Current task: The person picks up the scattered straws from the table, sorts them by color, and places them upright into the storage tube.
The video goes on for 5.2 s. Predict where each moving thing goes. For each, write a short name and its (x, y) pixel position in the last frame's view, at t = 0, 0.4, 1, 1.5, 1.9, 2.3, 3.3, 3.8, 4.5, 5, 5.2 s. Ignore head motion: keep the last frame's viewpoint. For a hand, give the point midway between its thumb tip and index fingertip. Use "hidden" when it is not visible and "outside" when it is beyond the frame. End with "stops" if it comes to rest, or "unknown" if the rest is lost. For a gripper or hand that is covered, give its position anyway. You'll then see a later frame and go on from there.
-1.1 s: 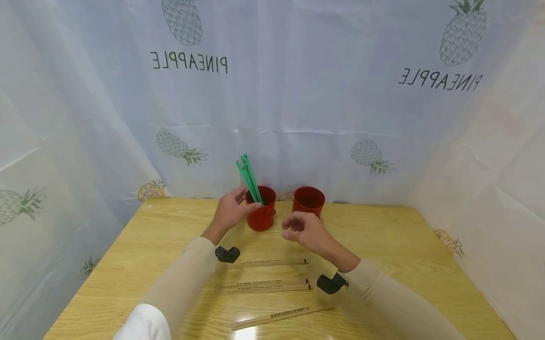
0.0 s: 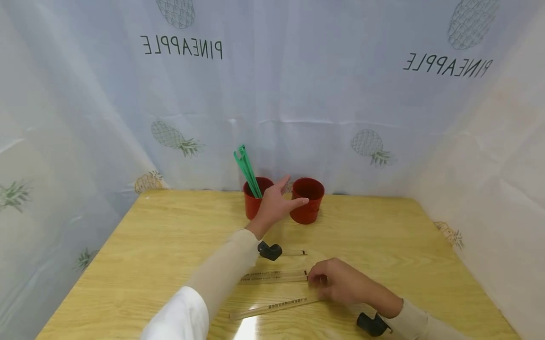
brown paper-wrapped straw: (279, 306) (279, 307) (280, 309) (310, 331) (288, 329) (295, 320) (327, 185) (323, 157) (306, 160) (302, 177) (302, 177)
left hand: (298, 187) (308, 189) (306, 187) (309, 188) (309, 188) (310, 190) (307, 188) (310, 189) stops
right hand: (312, 294) (318, 302) (321, 306) (330, 310) (315, 335) (326, 332) (324, 218) (318, 188) (305, 183) (306, 186) (307, 188)

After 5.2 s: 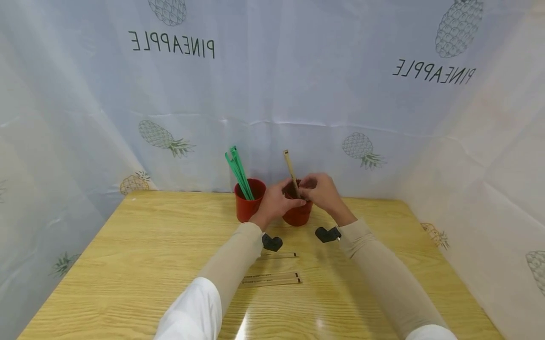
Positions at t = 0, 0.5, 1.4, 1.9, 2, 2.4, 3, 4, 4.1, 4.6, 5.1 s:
brown paper-wrapped straw: (261, 257) (261, 257) (261, 257) (263, 272) (268, 273) (280, 260) (302, 195) (309, 158) (307, 156) (305, 155) (301, 160)
right hand: (299, 189) (297, 221) (282, 256) (300, 266) (307, 265) (320, 263) (311, 227) (310, 188) (308, 186) stops

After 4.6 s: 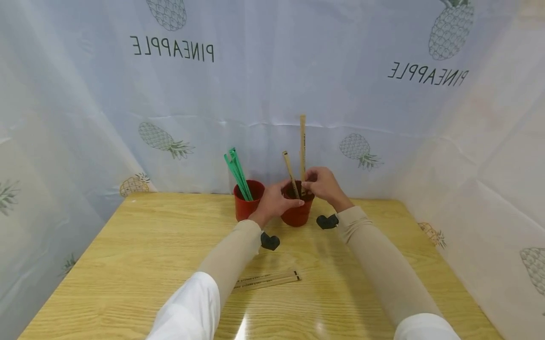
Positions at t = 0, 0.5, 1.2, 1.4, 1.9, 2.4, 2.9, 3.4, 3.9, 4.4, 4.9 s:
brown paper-wrapped straw: (303, 156) (300, 161) (296, 180) stops
brown paper-wrapped straw: (254, 278) (254, 278) (254, 278) (254, 278) (254, 278) (254, 278) (253, 279) (256, 289) (271, 279) (289, 237) (303, 200)
right hand: (303, 184) (303, 187) (303, 186) (304, 188) (290, 240) (278, 270) (279, 278) (290, 285) (306, 279) (307, 261) (305, 233)

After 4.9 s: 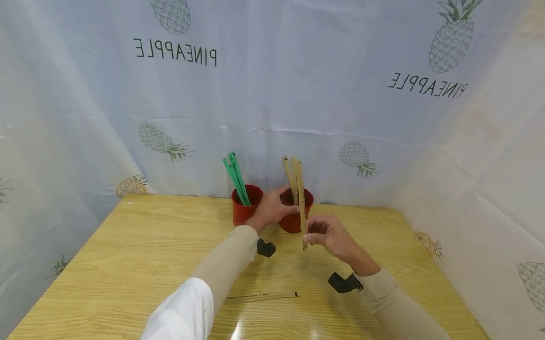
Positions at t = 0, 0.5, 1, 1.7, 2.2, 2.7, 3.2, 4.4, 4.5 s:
brown paper-wrapped straw: (302, 206) (308, 182) (309, 166) (307, 157) (305, 167) (311, 187) stops
right hand: (303, 239) (307, 216) (305, 198) (304, 185) (303, 190) (302, 196) (297, 226) (274, 296) (274, 298)

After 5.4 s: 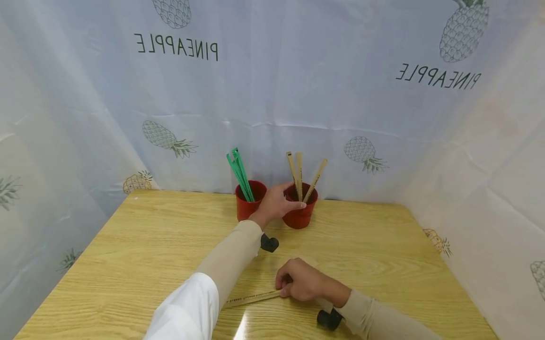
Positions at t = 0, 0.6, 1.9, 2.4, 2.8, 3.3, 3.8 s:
brown paper-wrapped straw: (255, 298) (267, 297) (300, 221) (305, 200) (310, 184) (316, 167) (315, 159)
right hand: (279, 297) (294, 298) (309, 258) (306, 231) (307, 214) (312, 196) (310, 185)

